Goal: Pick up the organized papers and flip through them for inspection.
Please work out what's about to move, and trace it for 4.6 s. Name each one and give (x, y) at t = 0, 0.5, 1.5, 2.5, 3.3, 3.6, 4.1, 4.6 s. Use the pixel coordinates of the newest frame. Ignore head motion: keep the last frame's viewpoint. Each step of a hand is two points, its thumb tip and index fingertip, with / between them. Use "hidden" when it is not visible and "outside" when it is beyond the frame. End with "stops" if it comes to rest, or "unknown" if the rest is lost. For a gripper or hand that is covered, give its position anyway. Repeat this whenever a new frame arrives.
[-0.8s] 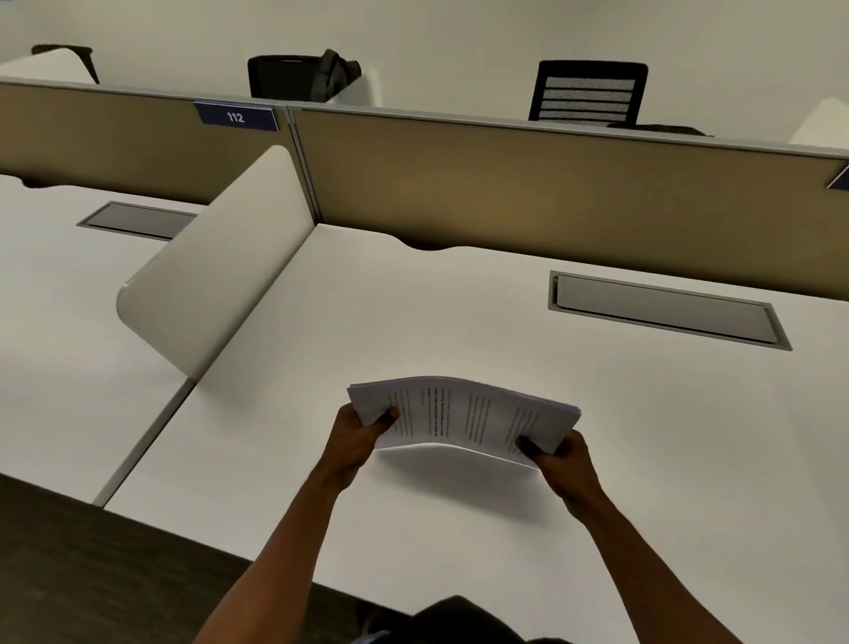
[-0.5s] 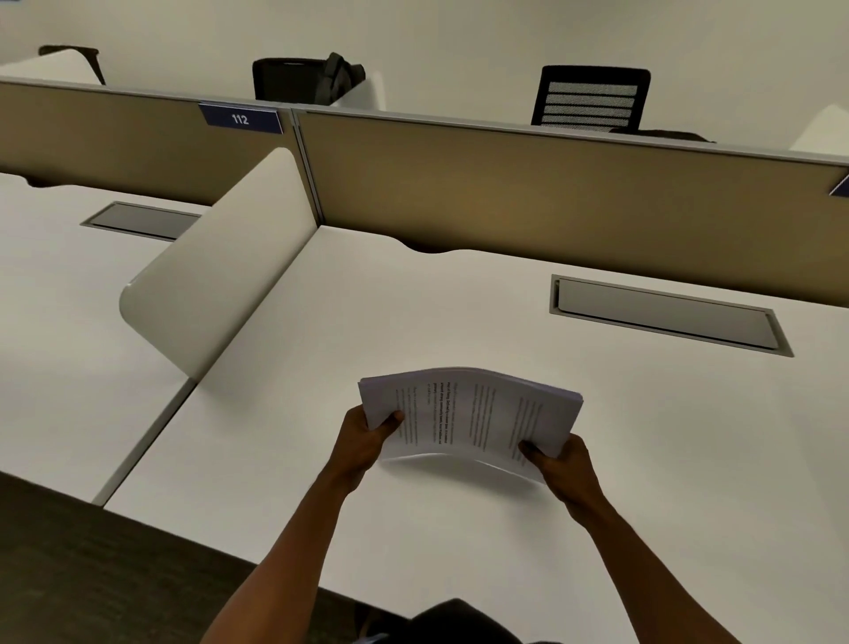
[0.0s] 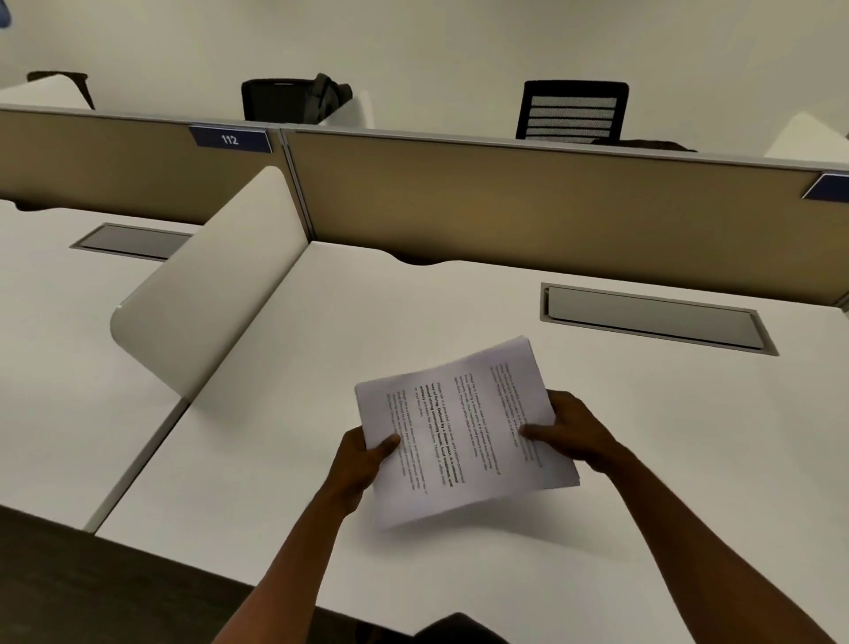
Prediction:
stack of printed white papers: (462, 432) (477, 426) (527, 448) (486, 376) (483, 353) (487, 323) (495, 309) (494, 309)
left hand: (402, 436)/(399, 429) (431, 372)/(413, 334) (483, 416)/(479, 404) (446, 352)/(440, 339) (444, 335)/(437, 321) (448, 305)/(446, 292) (465, 290)/(449, 282) (471, 293)/(452, 283)
right hand: (519, 431)/(518, 407) (529, 395)/(516, 381) (597, 432)/(586, 414) (532, 359)/(528, 361) (531, 347)/(536, 338) (530, 313)/(534, 305) (529, 310)/(535, 313) (524, 315)/(534, 315)

